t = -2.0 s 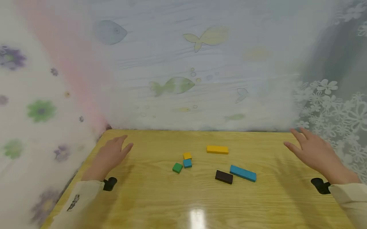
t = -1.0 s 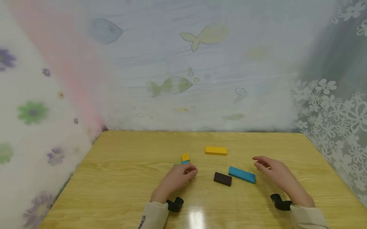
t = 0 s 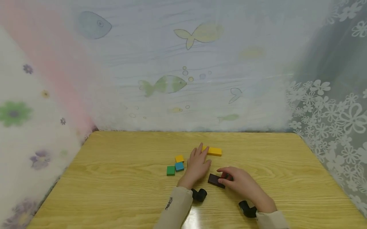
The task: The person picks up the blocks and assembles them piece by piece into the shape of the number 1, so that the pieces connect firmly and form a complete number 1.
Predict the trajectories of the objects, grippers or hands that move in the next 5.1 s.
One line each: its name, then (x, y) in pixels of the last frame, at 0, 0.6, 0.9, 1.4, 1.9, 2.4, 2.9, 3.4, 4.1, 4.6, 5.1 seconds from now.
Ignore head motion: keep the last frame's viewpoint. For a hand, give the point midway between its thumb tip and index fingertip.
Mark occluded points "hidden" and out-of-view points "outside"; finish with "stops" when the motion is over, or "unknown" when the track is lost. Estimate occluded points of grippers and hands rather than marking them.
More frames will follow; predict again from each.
long yellow block: (212, 151) (211, 153) (210, 156) (210, 166) (210, 178) (207, 187) (204, 192) (202, 197) stops
dark brown block: (217, 181) (215, 181) (213, 182) (217, 181) (221, 165) (216, 164) (212, 169) (206, 177) (203, 182) stops
left hand: (208, 153) (208, 159) (206, 160) (203, 167) (205, 178) (202, 187) (199, 192) (197, 198) stops
right hand: (216, 175) (211, 180) (209, 182) (210, 178) (217, 158) (211, 157) (207, 163) (200, 173) (196, 179) stops

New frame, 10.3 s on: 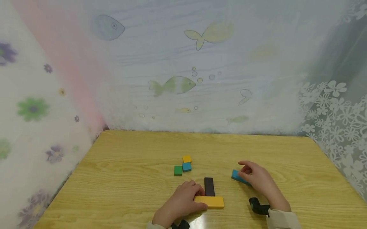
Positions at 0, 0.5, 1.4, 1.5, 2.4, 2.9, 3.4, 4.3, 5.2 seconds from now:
long blue block: (243, 177) (244, 177) (243, 177) (243, 177) (237, 174) (230, 167) (222, 160) (213, 160) (210, 165)
right hand: (235, 168) (238, 174) (240, 178) (240, 178) (234, 167) (229, 158) (225, 153) (214, 155) (212, 158)

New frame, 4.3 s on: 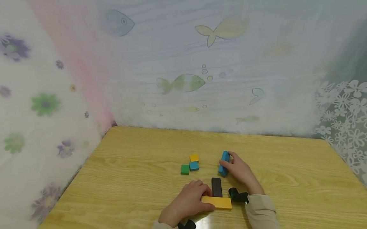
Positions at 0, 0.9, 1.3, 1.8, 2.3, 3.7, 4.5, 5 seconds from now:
long blue block: (224, 163) (222, 167) (220, 165) (218, 165) (216, 166) (215, 167) (215, 168) (214, 171)
left hand: (212, 203) (212, 203) (212, 203) (212, 203) (212, 203) (211, 203) (211, 205) (211, 211)
right hand: (223, 156) (220, 159) (219, 159) (217, 160) (215, 161) (213, 162) (213, 163) (212, 167)

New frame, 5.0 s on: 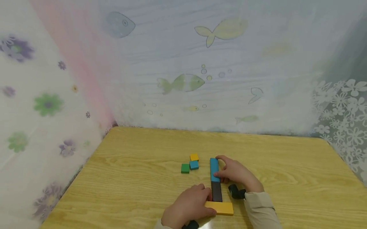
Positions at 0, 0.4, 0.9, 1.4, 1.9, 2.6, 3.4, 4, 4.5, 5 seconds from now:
right hand: (212, 166) (212, 167) (213, 166) (214, 166) (213, 166) (213, 166) (213, 166) (213, 166) (214, 162) (214, 158)

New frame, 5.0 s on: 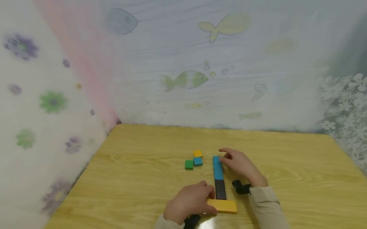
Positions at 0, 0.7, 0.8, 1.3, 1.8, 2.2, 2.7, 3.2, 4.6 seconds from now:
small yellow square block: (198, 154) (198, 154) (198, 154) (198, 154) (197, 154) (198, 153) (210, 145) (218, 149) (218, 151)
right hand: (217, 155) (210, 151) (208, 151) (197, 150) (196, 154) (197, 153) (210, 146) (215, 148) (216, 148)

